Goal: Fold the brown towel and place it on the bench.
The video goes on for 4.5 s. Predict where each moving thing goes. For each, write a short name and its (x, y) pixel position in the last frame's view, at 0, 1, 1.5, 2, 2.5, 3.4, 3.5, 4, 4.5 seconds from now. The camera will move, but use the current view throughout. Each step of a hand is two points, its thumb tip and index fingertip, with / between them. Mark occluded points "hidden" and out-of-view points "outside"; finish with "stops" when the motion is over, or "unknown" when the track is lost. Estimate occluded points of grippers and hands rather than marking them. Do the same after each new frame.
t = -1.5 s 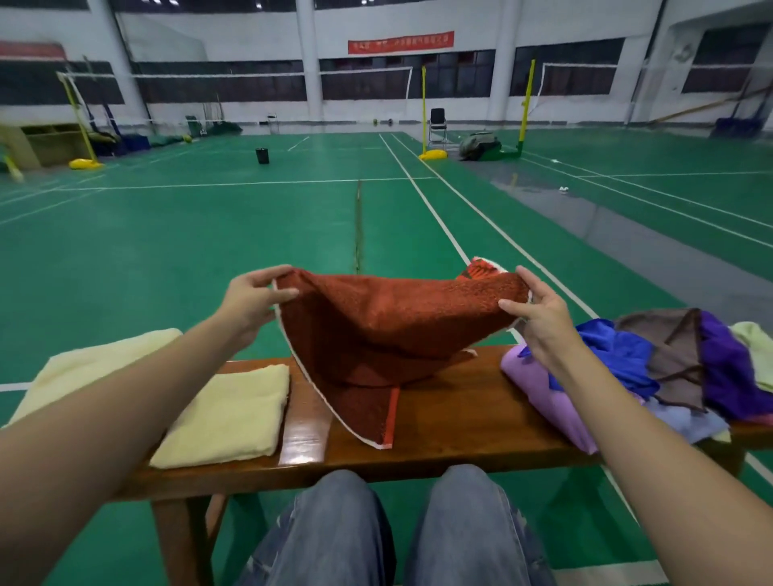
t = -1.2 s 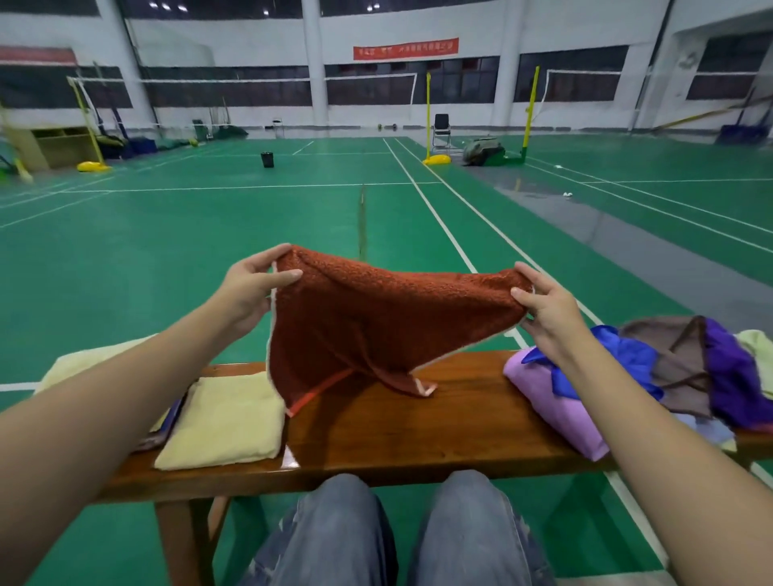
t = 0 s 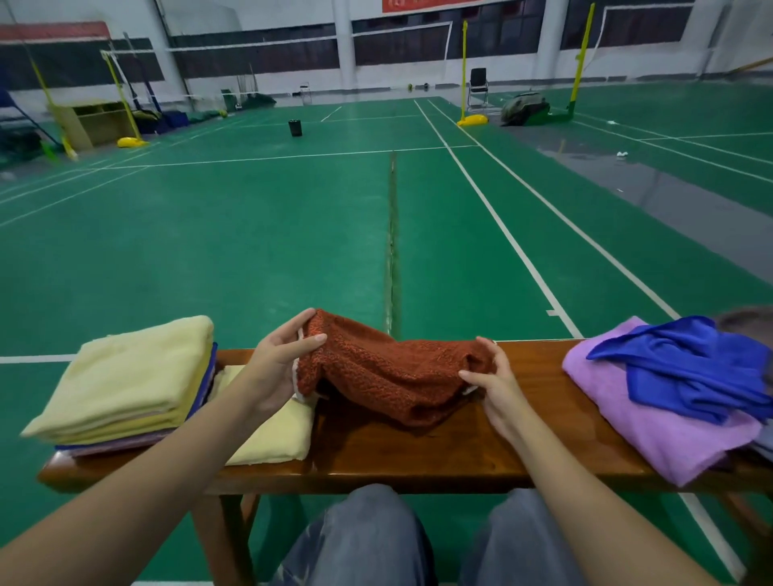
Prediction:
rust-brown towel with orange trim: (393, 372) (408, 345) (442, 329) (457, 285) (451, 288) (447, 207) (446, 234) (464, 455) (448, 435)
left hand: (325, 342)/(322, 311) (297, 282)/(287, 255) (314, 244)/(315, 207) (329, 204)/(324, 177) (323, 194)/(311, 175) (320, 139)/(309, 134) (314, 183)/(305, 178) (315, 412)/(308, 412) (322, 388)/(326, 390)
right hand: (457, 378)/(469, 342) (572, 327)/(539, 286) (595, 238)/(606, 198) (594, 190)/(602, 147) (579, 184)/(585, 154) (589, 145)/(602, 141) (593, 182)/(607, 180) (619, 423)/(644, 429) (576, 381)/(582, 384)

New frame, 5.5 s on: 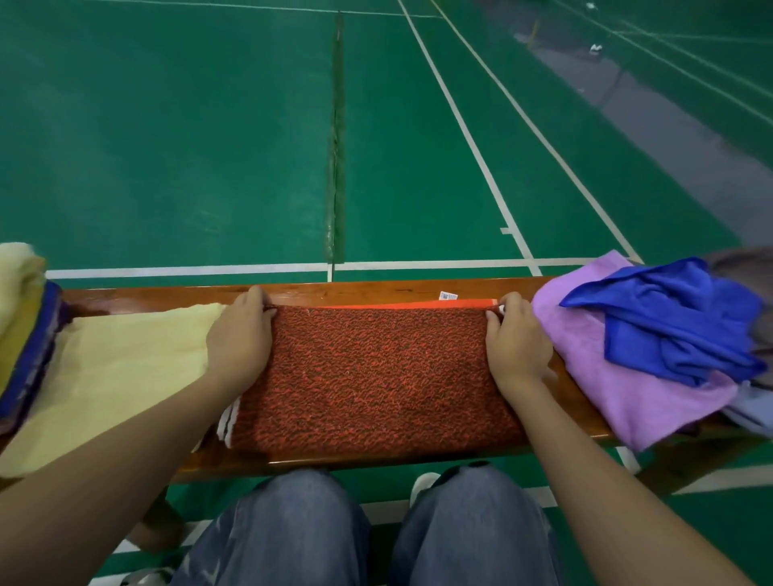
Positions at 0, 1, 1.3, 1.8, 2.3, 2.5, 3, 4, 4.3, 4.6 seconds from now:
rust-brown towel with orange trim: (378, 379) (393, 356) (391, 353) (349, 353) (361, 347) (361, 350) (344, 353) (365, 364) (323, 321) (220, 323)
left hand: (268, 302)/(263, 306) (320, 451)/(310, 365) (316, 433)/(308, 361) (259, 439)/(253, 346) (212, 368)/(224, 337) (207, 364)/(224, 337) (228, 372)/(243, 355) (297, 384)/(294, 330) (196, 333)/(204, 298) (46, 328)/(56, 303)
right hand: (495, 306)/(502, 306) (495, 388)/(487, 347) (492, 382)/(488, 324) (336, 361)/(335, 287) (239, 400)/(246, 348) (201, 413)/(213, 343) (316, 387)/(342, 338) (357, 417)/(369, 355) (283, 376)/(298, 308) (123, 373)/(166, 299)

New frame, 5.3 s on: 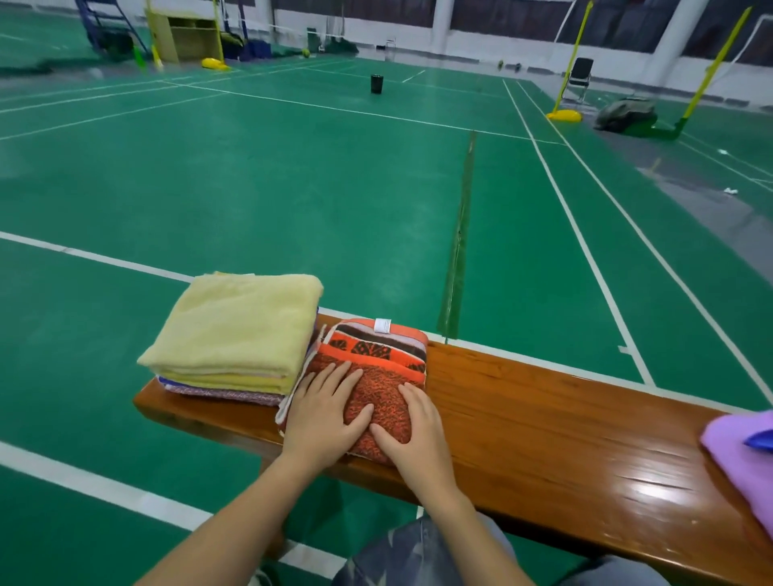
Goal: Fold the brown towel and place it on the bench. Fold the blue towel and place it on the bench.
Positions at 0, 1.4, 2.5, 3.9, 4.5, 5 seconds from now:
blue towel: (761, 441) outside outside (638, 465) (673, 307) (650, 413)
left hand: (370, 403)/(359, 369) outside (752, 365)/(754, 372) (445, 279)/(453, 279) (494, 262)/(494, 275) (470, 368)/(474, 379)
right hand: (370, 417)/(400, 377) outside outside outside outside (765, 461)/(763, 482)

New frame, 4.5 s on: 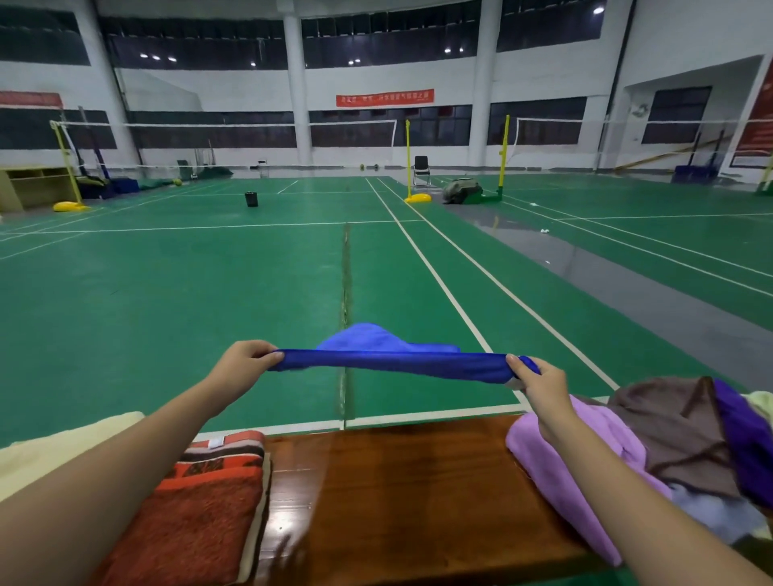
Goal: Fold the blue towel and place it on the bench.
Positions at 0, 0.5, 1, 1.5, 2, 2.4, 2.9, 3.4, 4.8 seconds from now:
blue towel: (386, 356) (406, 438) (414, 549) (418, 536) (424, 516) (421, 514) (421, 514) (420, 513) (381, 456)
left hand: (280, 353)/(284, 364) (291, 451)/(290, 461) (284, 558)/(267, 571) (316, 485)/(312, 503) (331, 451)/(324, 457) (340, 449)/(326, 457) (340, 458)/(329, 462) (336, 448)/(332, 466) (268, 428)/(268, 425)
right hand: (507, 356)/(506, 367) (519, 445)/(520, 462) (548, 546)/(555, 564) (549, 503)/(562, 533) (538, 481)/(541, 498) (528, 475)/(541, 483) (526, 486)/(535, 485) (523, 493)/(531, 493) (510, 424)/(504, 419)

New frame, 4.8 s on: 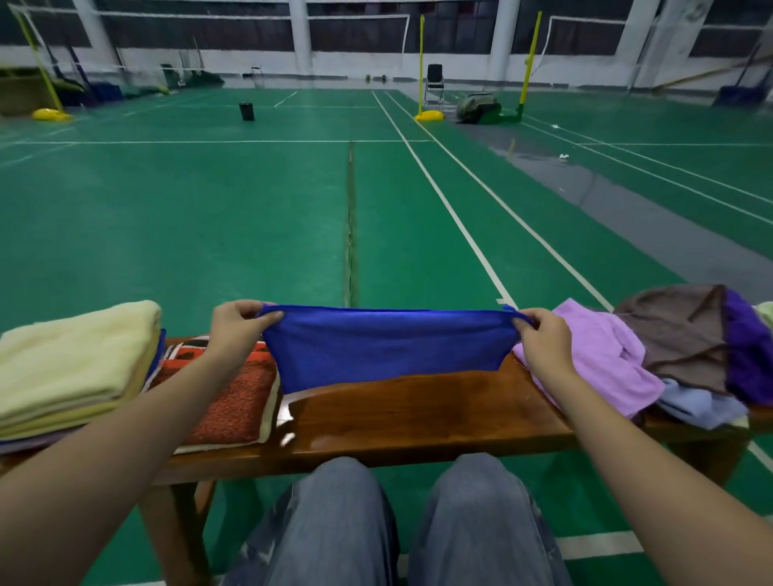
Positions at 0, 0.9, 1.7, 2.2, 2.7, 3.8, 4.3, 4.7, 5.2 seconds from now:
blue towel: (389, 344) (404, 390) (408, 383) (414, 384) (412, 383) (411, 383) (410, 384) (408, 384) (376, 386)
pink towel: (598, 353) (598, 353) (582, 343) (597, 354) (596, 359) (575, 362) stops
left hand: (279, 314)/(279, 313) (309, 345)/(305, 347) (332, 371)/(346, 366) (337, 369)/(350, 361) (340, 370)/(350, 360) (349, 400)/(343, 365) (351, 409)/(345, 364) (356, 411)/(345, 366) (329, 426)/(324, 367)
right hand: (518, 320)/(511, 316) (505, 351)/(505, 354) (488, 351)/(498, 332) (510, 336)/(542, 323) (530, 347)/(547, 343) (474, 390)/(479, 355) (478, 393)/(494, 353) (484, 383)/(474, 360) (426, 350)/(431, 310)

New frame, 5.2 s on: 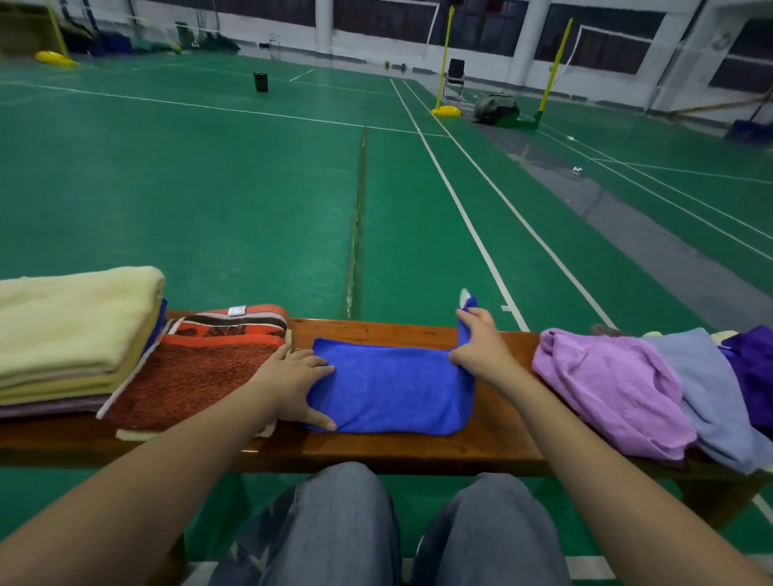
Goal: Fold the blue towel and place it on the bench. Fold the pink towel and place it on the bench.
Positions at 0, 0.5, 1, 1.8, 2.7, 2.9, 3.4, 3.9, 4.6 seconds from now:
blue towel: (393, 387) (377, 381) (369, 385) (388, 376) (222, 362) (227, 365) (203, 363) stops
left hand: (340, 426)/(337, 360) (295, 368)/(313, 339) (333, 371)/(315, 343) (362, 396)/(352, 348) (204, 374)/(200, 335) (214, 397)/(199, 351) (272, 376)/(267, 347) (438, 392)/(439, 361) (443, 406)/(443, 371)
right hand: (452, 356)/(459, 312) (326, 386)/(326, 357) (403, 387)/(403, 357) (417, 399)/(420, 355) (224, 391)/(244, 334) (225, 401)/(256, 348) (333, 373)/(353, 328) (564, 404)/(590, 374) (505, 386)/(506, 392)

